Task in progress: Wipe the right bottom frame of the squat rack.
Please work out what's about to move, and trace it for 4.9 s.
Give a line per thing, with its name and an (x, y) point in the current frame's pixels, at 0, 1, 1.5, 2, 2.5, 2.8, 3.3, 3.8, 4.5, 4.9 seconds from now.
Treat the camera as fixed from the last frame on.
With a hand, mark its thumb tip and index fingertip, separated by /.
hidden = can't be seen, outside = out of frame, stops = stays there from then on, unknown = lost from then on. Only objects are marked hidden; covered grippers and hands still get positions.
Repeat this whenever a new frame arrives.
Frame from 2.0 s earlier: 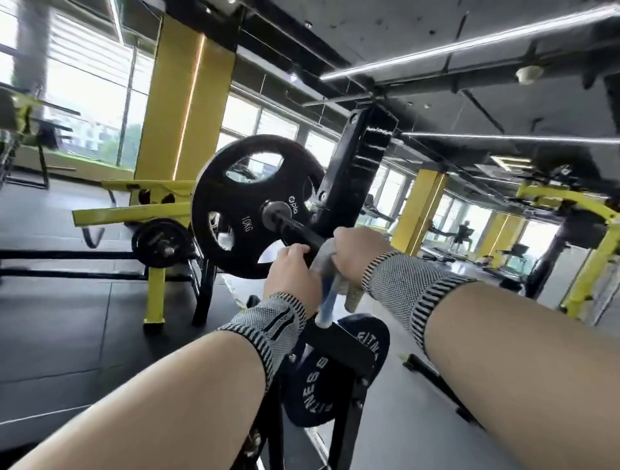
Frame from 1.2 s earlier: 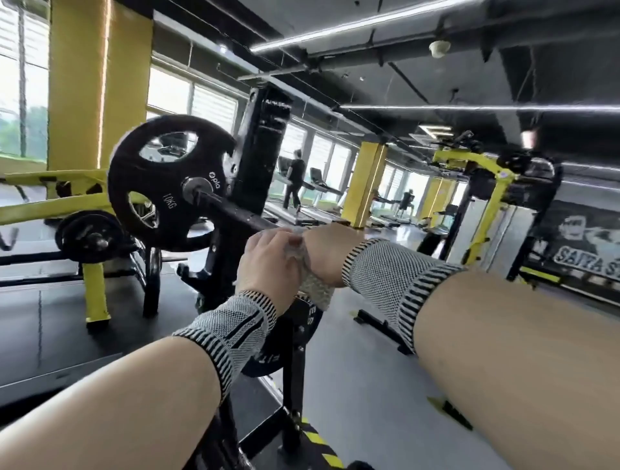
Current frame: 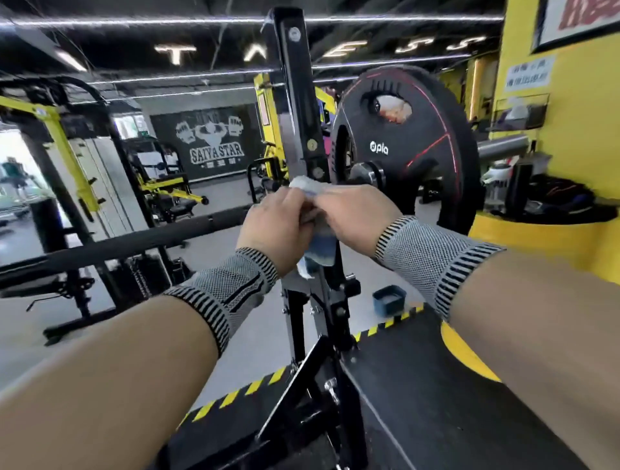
blue and white towel: (318, 233) outside outside (573, 194) (455, 171) (436, 189) (444, 176) (514, 150) (482, 135) (427, 138)
left hand: (311, 213)/(303, 207) outside outside (541, 158)/(553, 149) (448, 158)/(432, 137) (413, 175)/(401, 152) (437, 166)/(426, 158) (521, 132)/(509, 132) (483, 119)/(468, 118) (425, 129)/(423, 136)
right hand: (319, 208)/(309, 201) outside outside (578, 145)/(572, 148) (452, 138)/(445, 135) (439, 163)/(422, 158) (448, 173)/(430, 166) (515, 160)/(495, 147) (483, 136)/(479, 122) (428, 134)/(419, 124)

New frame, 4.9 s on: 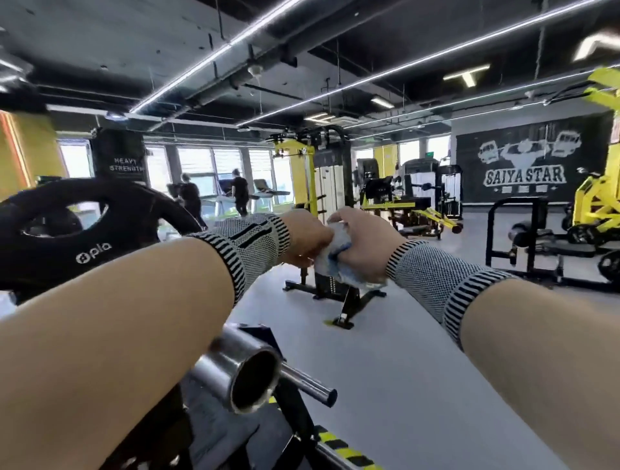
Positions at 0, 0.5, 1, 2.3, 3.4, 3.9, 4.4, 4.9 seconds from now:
blue and white towel: (336, 254) (289, 277) (280, 285) (281, 366) (350, 375) (352, 374) (321, 438) (332, 463)
left hand: (328, 237)/(326, 248) (284, 256)/(267, 255) (276, 264)/(264, 260) (278, 367)/(268, 371) (351, 377)/(343, 376) (345, 378)/(347, 376) (361, 452)/(345, 460) outside
right hand: (327, 247)/(327, 226) (287, 292)/(294, 273) (276, 289)/(274, 281) (285, 356)/(283, 357) (351, 370)/(349, 372) (342, 372)/(342, 375) (327, 436)/(319, 439) (337, 453)/(328, 460)

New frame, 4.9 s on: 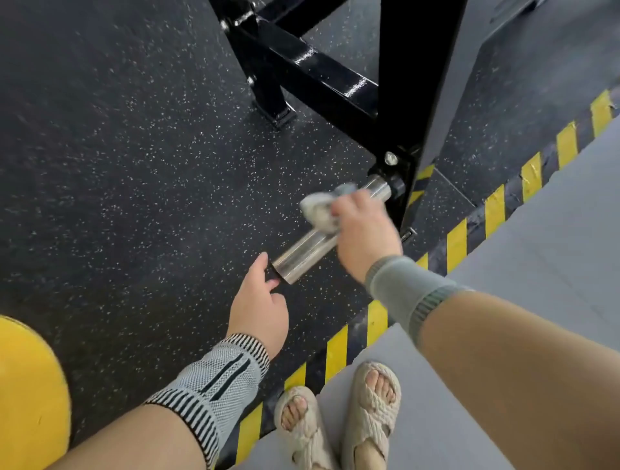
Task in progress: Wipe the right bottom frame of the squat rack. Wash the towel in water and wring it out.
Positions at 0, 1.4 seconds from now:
blue and white towel: (325, 209) outside
left hand: (269, 290)/(263, 247) outside
right hand: (346, 228)/(332, 201) (216, 469)/outside

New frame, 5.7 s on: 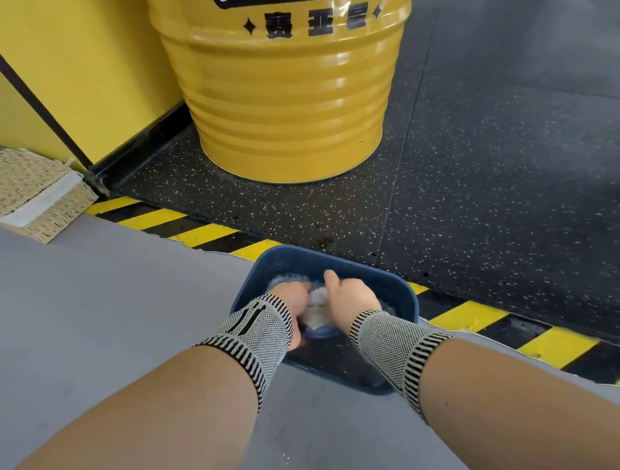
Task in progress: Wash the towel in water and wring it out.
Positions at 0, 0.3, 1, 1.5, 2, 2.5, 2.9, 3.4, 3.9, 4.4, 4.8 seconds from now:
blue and white towel: (318, 308) (316, 308) (315, 299) (332, 314) (329, 320) (337, 306) (324, 298) (347, 302) (338, 291) (329, 281) (332, 240)
left hand: (315, 289)/(315, 297) (321, 301)/(315, 300) (314, 291)/(320, 310) (341, 304)/(350, 298) (342, 330)/(356, 322) (337, 297)/(334, 284) (344, 288)/(343, 304) (341, 311)/(333, 318) (327, 286)/(336, 253) (324, 281)/(315, 257) (324, 238)/(330, 236)
right hand: (333, 287)/(335, 278) (327, 313)/(329, 310) (326, 298)/(326, 300) (343, 299)/(326, 299) (352, 336)/(325, 259) (348, 292)/(346, 293) (354, 308)/(325, 251) (353, 277)/(348, 270) (348, 302)/(347, 301) (327, 305)/(334, 297) (363, 239)/(346, 232)

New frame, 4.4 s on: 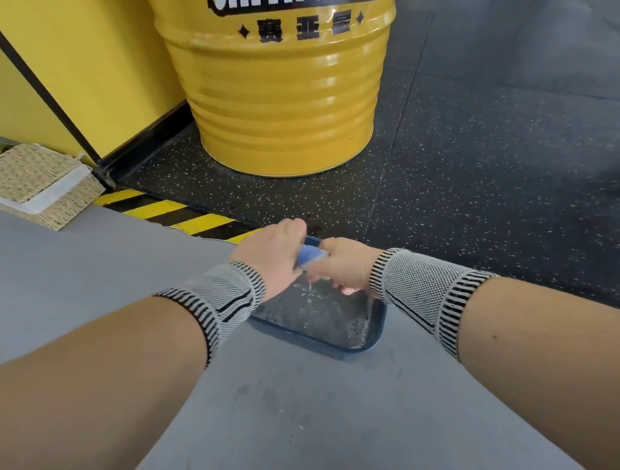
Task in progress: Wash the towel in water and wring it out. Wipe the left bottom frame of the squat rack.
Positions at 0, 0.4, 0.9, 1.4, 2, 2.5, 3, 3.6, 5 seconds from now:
blue and white towel: (310, 256) (314, 221) (391, 107) hidden hidden hidden hidden hidden outside
left hand: (307, 257)/(298, 235) (307, 220)/(313, 217) (364, 110)/(385, 103) unknown
right hand: (308, 277)/(315, 270) (342, 220)/(326, 214) (382, 103)/(386, 109) unknown

